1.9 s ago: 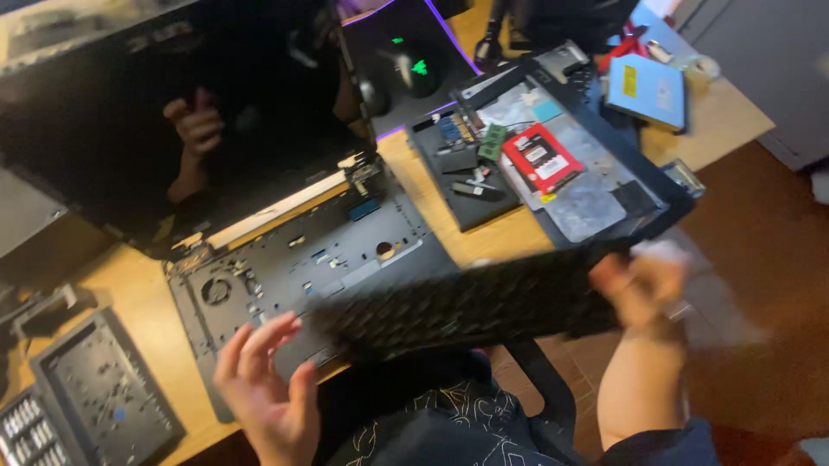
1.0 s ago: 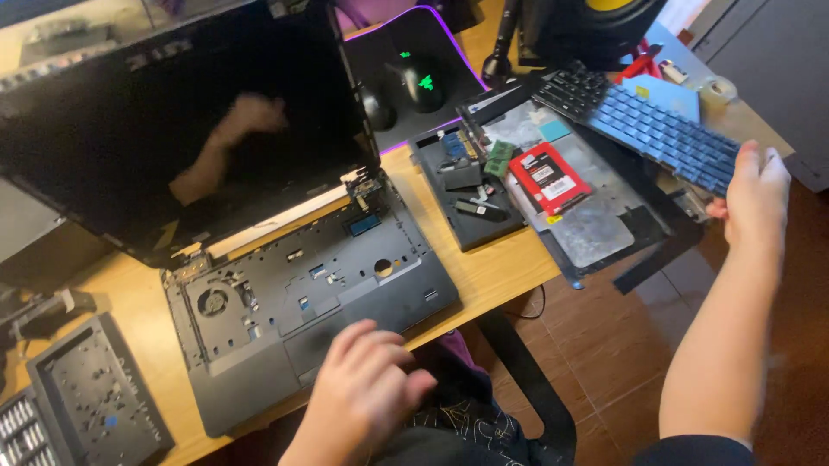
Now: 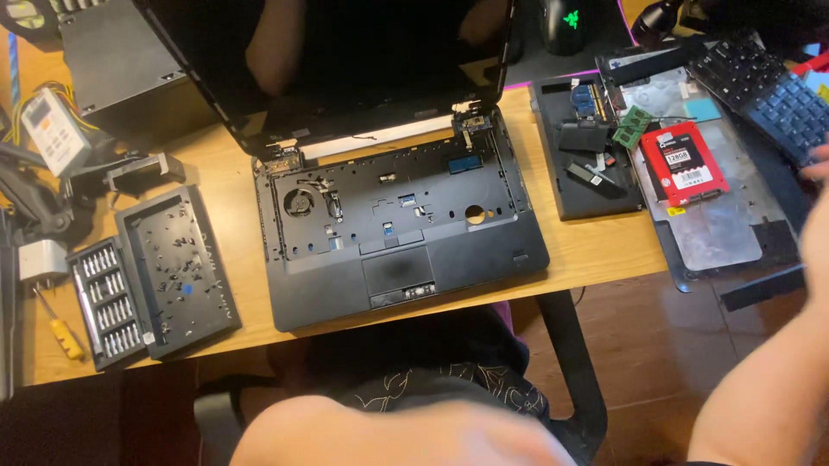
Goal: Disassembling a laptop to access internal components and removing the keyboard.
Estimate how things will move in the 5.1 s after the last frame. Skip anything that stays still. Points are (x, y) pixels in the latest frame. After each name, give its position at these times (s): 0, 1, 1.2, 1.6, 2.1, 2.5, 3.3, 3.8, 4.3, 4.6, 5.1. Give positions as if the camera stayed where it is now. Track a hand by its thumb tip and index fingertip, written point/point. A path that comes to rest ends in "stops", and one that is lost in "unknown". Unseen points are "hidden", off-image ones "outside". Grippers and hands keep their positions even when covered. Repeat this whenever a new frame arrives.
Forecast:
left hand: (480, 393)/(534, 347) (431, 297)/(416, 241) (431, 298)/(416, 242) (430, 298)/(414, 244) (428, 304)/(412, 251) (429, 305)/(411, 251) (429, 305)/(411, 252) (429, 304)/(410, 253) (428, 309)/(408, 253) (381, 269)/(357, 225) (379, 266)/(351, 218)
right hand: (828, 162)/(796, 146) (522, 195)/(523, 189) (521, 195)/(523, 190) (515, 186)/(520, 182) (515, 185)/(518, 178) (517, 193)/(525, 187) (514, 197)/(520, 195) (509, 201)/(521, 197) (485, 211)/(479, 201) (436, 235)/(432, 222) (434, 253)/(437, 237)

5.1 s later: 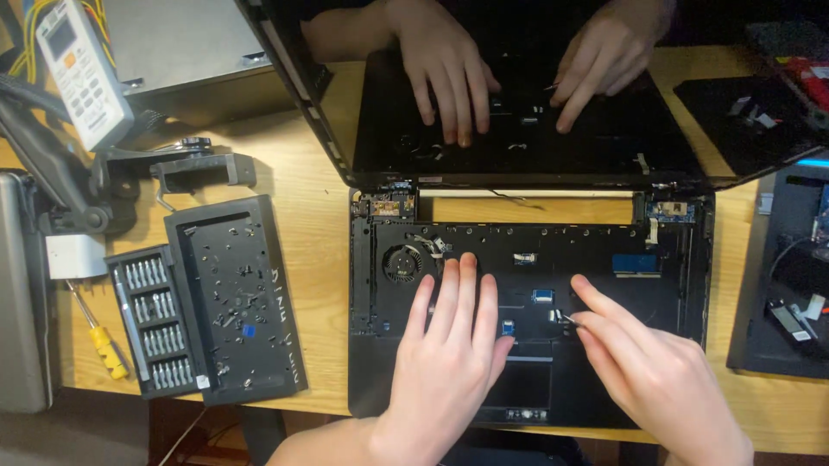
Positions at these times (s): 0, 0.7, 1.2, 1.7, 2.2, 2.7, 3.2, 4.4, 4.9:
thin red screwdriver: (573, 321) (655, 299) (718, 283) (726, 294) (751, 310) (730, 326) (723, 308) hidden hidden
left hand: (505, 345)/(484, 277) (506, 343)/(487, 273) (503, 343)/(486, 273) (470, 338)/(462, 278) (495, 429)/(506, 359) (499, 437)/(513, 378) (501, 427)/(511, 374) (476, 403)/(479, 362) (482, 429)/(487, 366)
right hand: (579, 341)/(588, 321) (691, 327)/(686, 330) (681, 262)/(719, 243) (699, 269)/(723, 249) (730, 296)/(717, 283) (709, 306)/(698, 297) (709, 294)/(703, 276) (717, 315)/(711, 297) (755, 297)/(745, 282)

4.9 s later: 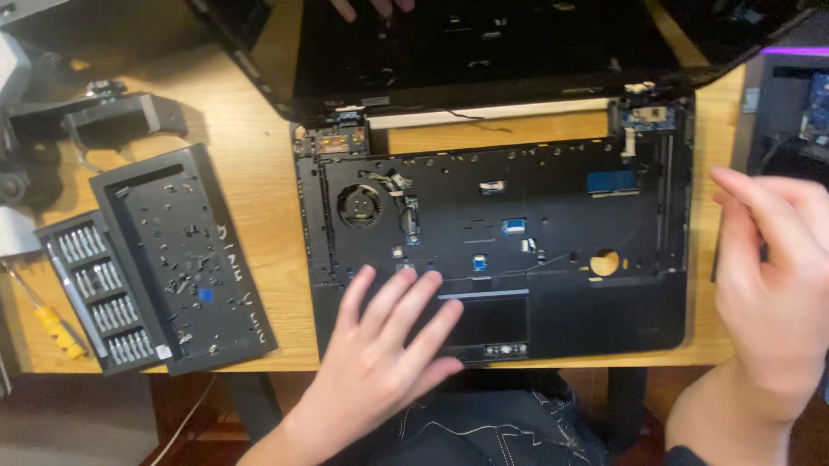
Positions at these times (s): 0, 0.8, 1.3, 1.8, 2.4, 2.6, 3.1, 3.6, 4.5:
black laptop palm rest cover with touchpad: (499, 252) (499, 254) (498, 258) (496, 249) (492, 251) (489, 260) (609, 463) outside (520, 323)
thin red screwdriver: hidden (675, 179) (752, 194) (662, 150) (680, 159) hidden hidden hidden hidden
left hand: (451, 360)/(450, 298) (483, 371)/(501, 304) (493, 372)/(507, 321) (465, 336)/(471, 302) (465, 331)/(469, 299) (440, 340)/(434, 322) outside/(376, 456) outside (323, 435)/(349, 402)
right hand: (728, 202)/(719, 186) (623, 150)/(633, 125) (675, 150)/(687, 131) (613, 132)/(620, 120) (629, 136)/(637, 128) (702, 158)/(714, 152) unknown

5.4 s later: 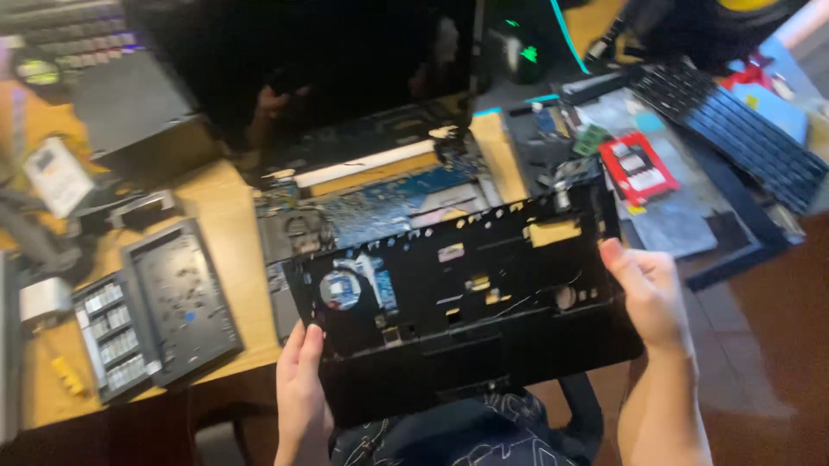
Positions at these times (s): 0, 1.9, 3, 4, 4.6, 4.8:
black laptop palm rest cover with touchpad: (464, 311) (583, 156) stops
thin red screwdriver: hidden hidden (451, 226) (366, 299) (356, 309) hidden
left hand: (316, 334)/(332, 312) (431, 317)/(426, 284) (370, 334)/(365, 314) (332, 348)/(321, 327) (332, 350)/(322, 328) (331, 341)/(323, 323)

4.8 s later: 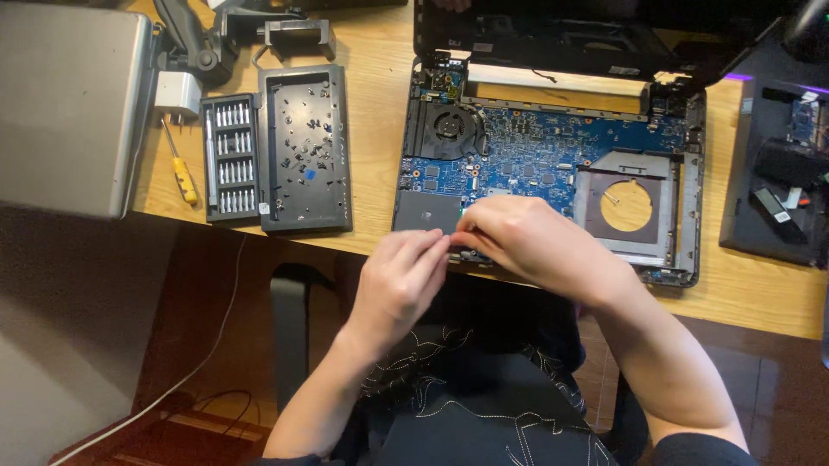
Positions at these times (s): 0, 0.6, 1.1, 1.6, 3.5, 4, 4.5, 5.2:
black screwdriver bit holder: (233, 158) (233, 158) (233, 158) (233, 158) (233, 158) (222, 136) (212, 118) (245, 156)
left hand: (444, 259)/(447, 237) (462, 235)/(452, 228) (462, 244)/(467, 226) (466, 238)/(461, 225) (411, 200)/(397, 191) (244, 118)/(238, 117) (250, 142)/(188, 124) (227, 139)/(215, 114)
right hand: (461, 242)/(469, 231) (457, 240)/(480, 224) (461, 245)/(480, 230) (480, 226)/(481, 212) unknown

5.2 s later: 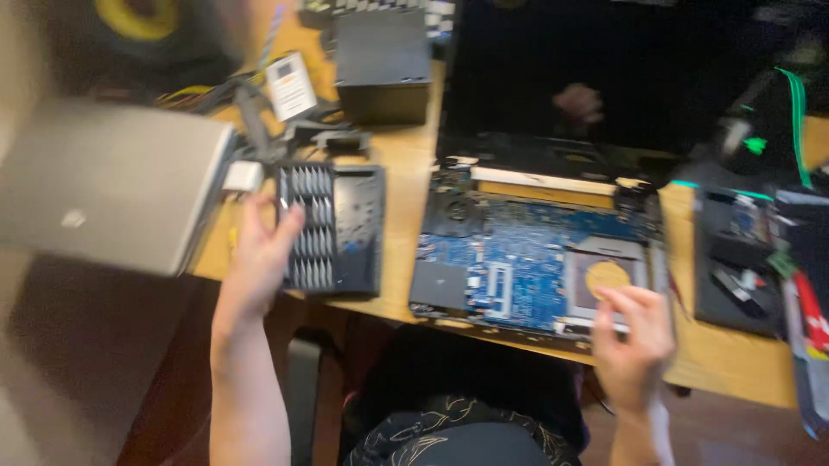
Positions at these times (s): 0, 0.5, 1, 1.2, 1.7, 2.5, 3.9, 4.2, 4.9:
black screwdriver bit holder: (308, 228) (552, 348) (566, 358) (570, 362) (572, 370) (452, 317) (309, 233) stops
silver precision screwdriver handle: hidden (512, 324) (537, 330) (538, 337) (541, 349) (624, 384) hidden hidden (520, 351)
left hand: (298, 214)/(288, 197) (514, 329)/(518, 297) (530, 347)/(519, 302) (531, 354)/(522, 304) (537, 352)/(529, 306) (408, 297)/(405, 262) (297, 235)/(298, 232) (524, 375)/(523, 357) (491, 356)/(488, 339)
right hand: (605, 301)/(603, 290) (543, 337)/(546, 313) (548, 340)/(557, 304) (547, 339)/(555, 300) (548, 339)/(557, 321) (705, 356)/(682, 357) (602, 337)/(597, 326) (527, 377)/(524, 371) (548, 357)/(541, 352)

